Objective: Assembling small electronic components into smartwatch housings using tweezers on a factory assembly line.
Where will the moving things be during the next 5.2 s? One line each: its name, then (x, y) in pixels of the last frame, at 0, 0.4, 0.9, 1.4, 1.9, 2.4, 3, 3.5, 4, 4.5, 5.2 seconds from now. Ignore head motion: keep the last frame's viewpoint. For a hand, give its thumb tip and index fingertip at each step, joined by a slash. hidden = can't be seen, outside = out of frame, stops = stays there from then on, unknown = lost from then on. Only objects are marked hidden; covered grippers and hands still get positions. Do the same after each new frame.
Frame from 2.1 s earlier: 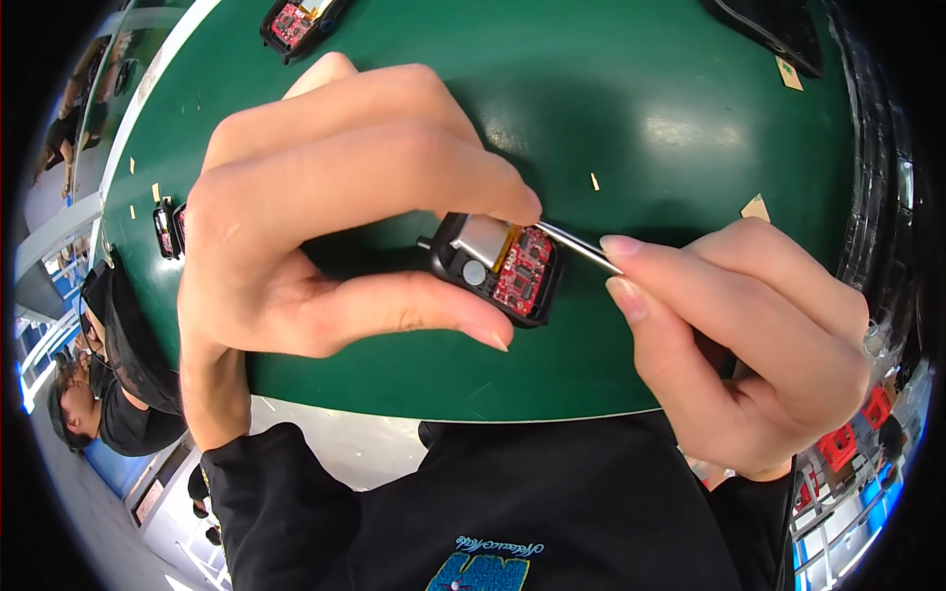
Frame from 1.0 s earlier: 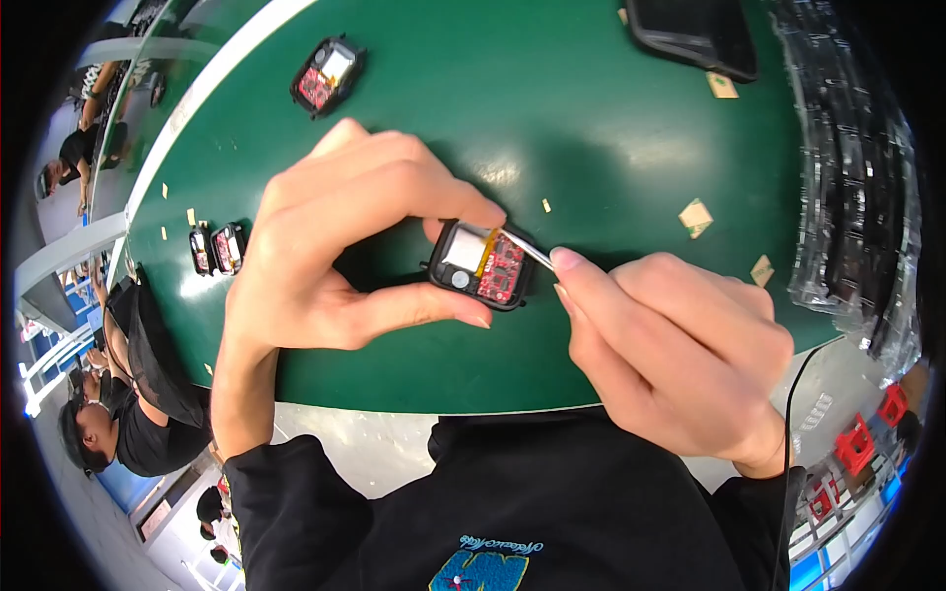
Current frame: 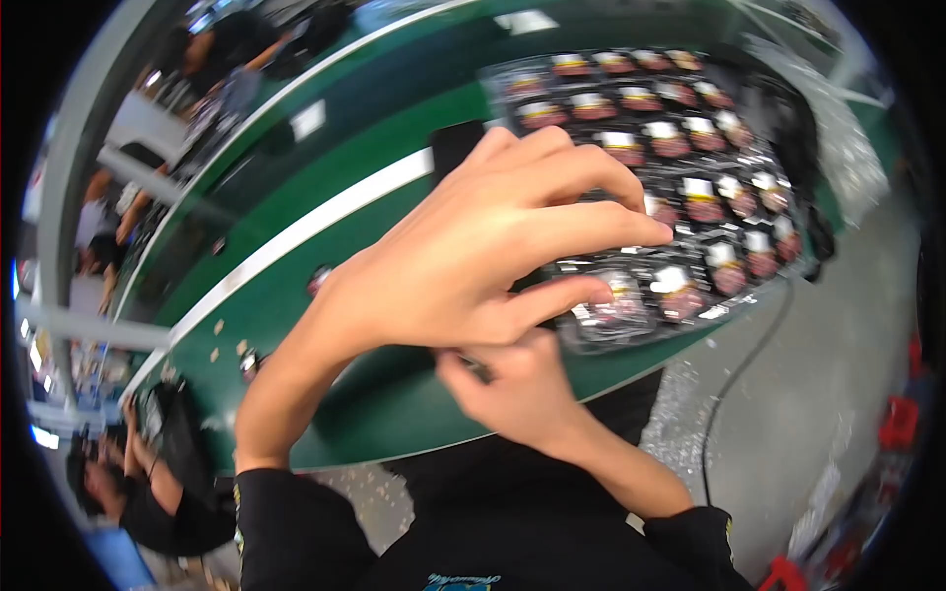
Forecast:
metal tweezers: (473, 365) (472, 356) (472, 348) (469, 355) (432, 374) (431, 369) (426, 375) (428, 375) (426, 379) (435, 356) (446, 356)
open black smartwatch housing: (275, 360) (275, 360) (365, 358) (376, 361) (397, 379) (396, 378) (389, 384) (389, 383) (388, 385) (390, 375) (618, 305)
left hand: (576, 298)/(635, 235) (279, 378)/(257, 336) (377, 401)/(353, 326) (380, 396)/(374, 338) (396, 419)/(394, 349) (395, 422)/(386, 347) (383, 428)/(383, 357) (386, 428)/(388, 360) (390, 425)/(387, 362) (396, 401)/(390, 353) (541, 278)/(588, 216)
right hand: (448, 352)/(445, 337) (461, 356)/(454, 337) (467, 347)/(459, 328) (465, 357)/(454, 335) (451, 376)/(432, 363) (453, 376)/(428, 357) (448, 379)/(424, 362) (450, 379)/(425, 364) (449, 381)/(425, 369) (444, 362)/(434, 345) (433, 360)/(428, 343)

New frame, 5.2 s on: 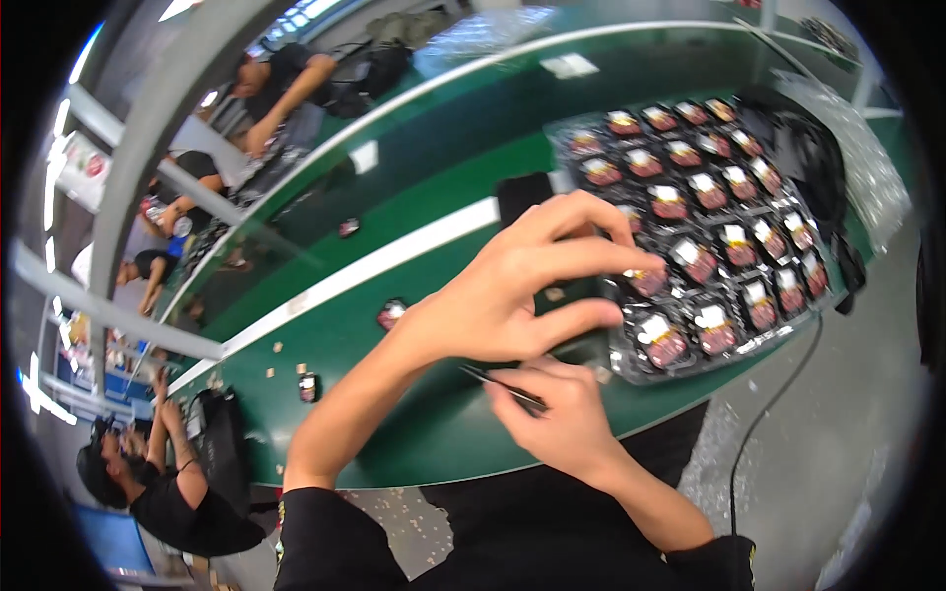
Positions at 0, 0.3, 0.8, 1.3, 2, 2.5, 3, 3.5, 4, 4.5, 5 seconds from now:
metal tweezers: (506, 389) (505, 395) (531, 382) (524, 377) (489, 390) (492, 387) (487, 387) (486, 390) (485, 394) stops
open black smartwatch housing: (349, 228) (350, 221) (438, 354) (438, 376) (449, 391) (447, 388) (443, 389) (436, 391) (437, 394) stops
left hand: (598, 318)/(639, 263) (377, 231)/(371, 204) (450, 367)/(462, 328) (443, 411)/(443, 355) (449, 433)/(451, 372) (447, 433)/(446, 368) (440, 434)/(446, 370) (436, 433)/(448, 376) (435, 439)/(446, 381) stops
right hand: (493, 392)/(489, 377) (499, 393)/(497, 380) (519, 381)/(518, 364) (519, 379)/(515, 360) (504, 391)/(489, 378) (510, 396)/(490, 374) (504, 394)/(486, 375) (504, 393)/(487, 380) (503, 396)/(485, 382) (503, 398)/(485, 384) (502, 405)/(482, 393)

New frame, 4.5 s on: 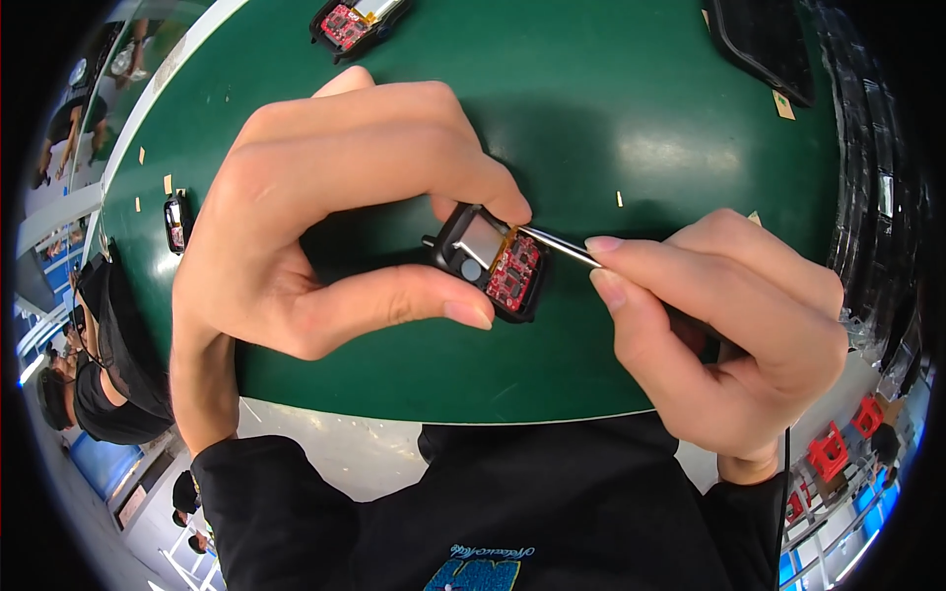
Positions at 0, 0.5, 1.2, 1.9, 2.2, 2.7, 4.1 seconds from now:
metal tweezers: (591, 260) (576, 264) (677, 297) (680, 284) (685, 283) (654, 299) (593, 286)
open black smartwatch housing: (492, 262) (490, 263) (555, 90) (559, 69) stops
open black smartwatch housing: (176, 222) (176, 222) (176, 222) (291, 241) (427, 237) (483, 281) (501, 295)
left hand: (471, 373)/(488, 207) (469, 351)/(479, 206) (498, 172)/(554, 57) (344, 261)/(268, 213) (476, 285)/(379, 160) (469, 348)/(483, 210) (463, 384)/(478, 222)
right hand: (629, 273)/(613, 239) (616, 283)/(600, 260) (661, 292)/(673, 257) (663, 275)/(671, 239) (668, 272)/(682, 235) (656, 301)/(654, 265) (627, 298)/(618, 273)

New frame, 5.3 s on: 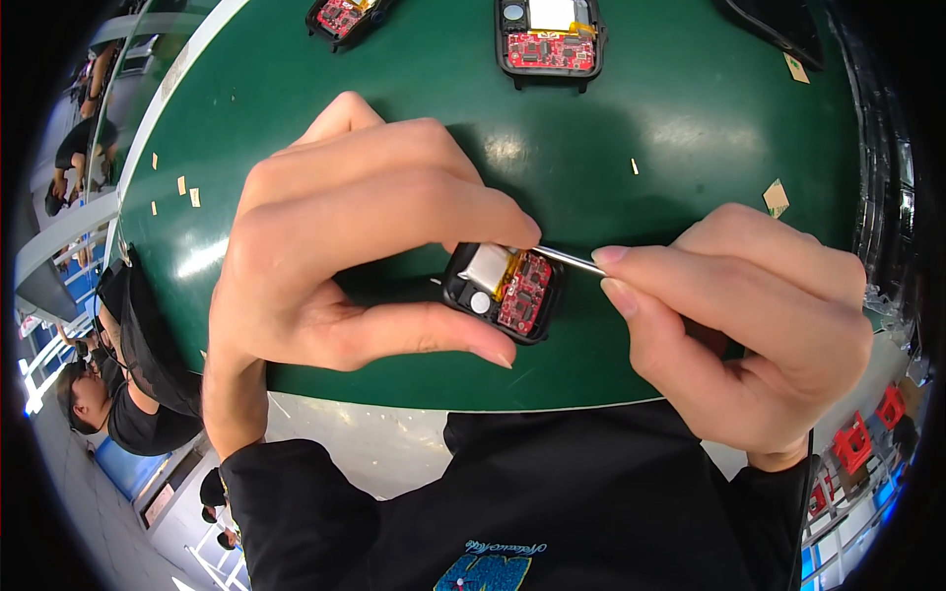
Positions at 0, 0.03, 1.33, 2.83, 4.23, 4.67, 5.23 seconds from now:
metal tweezers: (596, 267) (596, 269) (596, 284) (689, 264) (581, 249) (590, 246) (587, 258)
open black smartwatch housing: (504, 287) (505, 288) (498, 271) outside stops
open black smartwatch housing: (346, 12) (346, 12) (346, 12) (404, 182) (472, 240) stops
left hand: (481, 380)/(487, 226) (480, 380)/(486, 226) (490, 340)/(487, 206) (418, 253)/(409, 126) (458, 335)/(450, 180) (454, 318)/(447, 189) (459, 318)/(453, 183)
right hand: (648, 279)/(619, 251) (647, 279)/(618, 252) (643, 296)/(627, 277) (679, 268)/(684, 219) (615, 269)/(596, 225) (618, 270)/(598, 216) (615, 283)/(604, 237)

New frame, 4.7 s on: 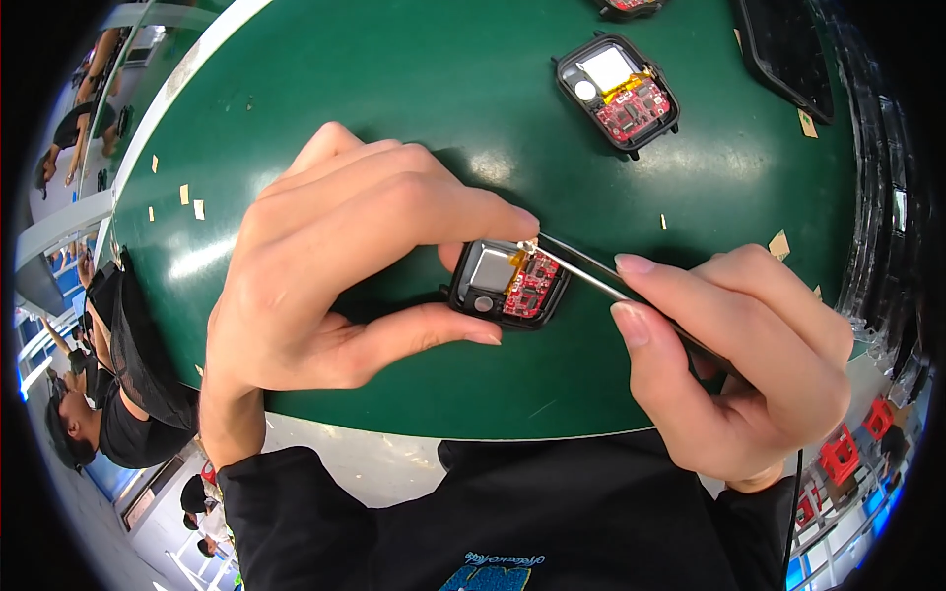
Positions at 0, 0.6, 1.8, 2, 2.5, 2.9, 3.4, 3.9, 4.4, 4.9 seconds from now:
metal tweezers: (621, 290) (617, 300) (609, 283) (611, 289) (605, 287) (603, 287) (624, 302) (629, 302) (617, 299) (612, 313)
open black smartwatch housing: (510, 281) (513, 282) (507, 288) (501, 298) (497, 296) (499, 297) (513, 309) (516, 316) stops
left hand: (479, 350)/(486, 225) (484, 350)/(493, 221) (472, 378)/(479, 209) (473, 409)/(480, 218) (469, 391)/(475, 221) (479, 394)/(486, 220) (482, 399)/(502, 233) (491, 402)/(517, 245) (490, 394)/(504, 257) (483, 398)/(496, 253)
right hand: (641, 310)/(634, 265) (638, 322)/(639, 284) (636, 306)/(638, 273) (641, 311)/(635, 277) (640, 304)/(624, 275) (636, 308)/(624, 276) (642, 332)/(637, 288) (635, 338)/(634, 292) (638, 325)/(629, 279) (642, 331)/(631, 300)

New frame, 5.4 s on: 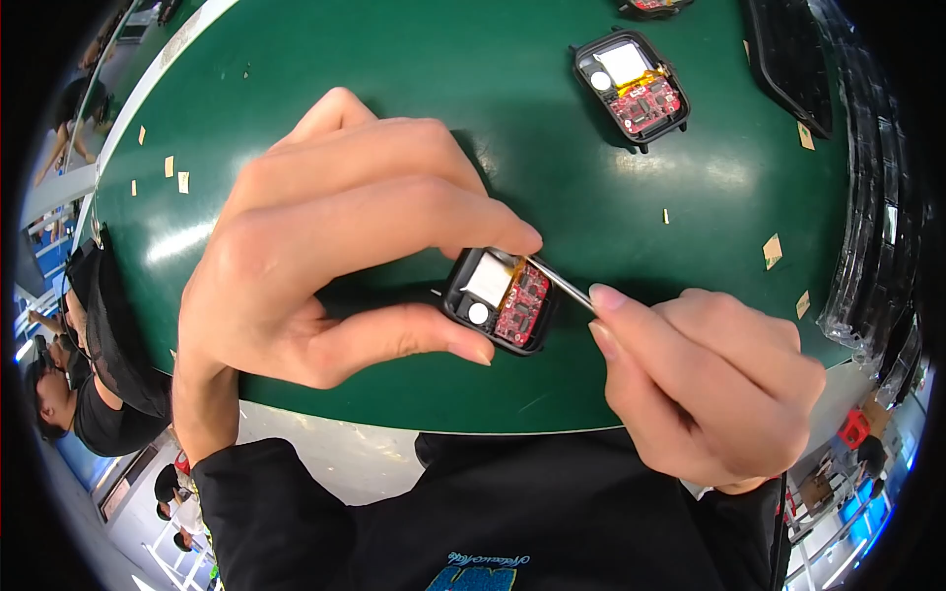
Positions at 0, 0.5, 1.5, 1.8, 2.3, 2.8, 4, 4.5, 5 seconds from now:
metal tweezers: (590, 303) (662, 303) (695, 314) (607, 317) (656, 266) (675, 292) (558, 267) (548, 272) (548, 276)
open black smartwatch housing: (501, 297) (515, 284) (617, 149) stops
open black smartwatch housing: hidden outside outside outside (292, 91) (296, 128) (453, 262) (441, 270) (435, 277)
left hand: (468, 380)/(479, 231) (477, 312)/(512, 223) (420, 10)/outside outside (389, 138)/(341, 42) (352, 193)/(360, 78) (447, 350)/(447, 194) (419, 368)/(441, 207) (412, 372)/(442, 215)
right hand: (625, 323)/(615, 298) (665, 316)/(676, 281) (668, 307)/(692, 275) (598, 312)/(597, 293) (649, 254)/(655, 223) (652, 290)/(654, 250) (593, 299)/(574, 248) (585, 302)/(563, 261) (584, 302)/(559, 267)

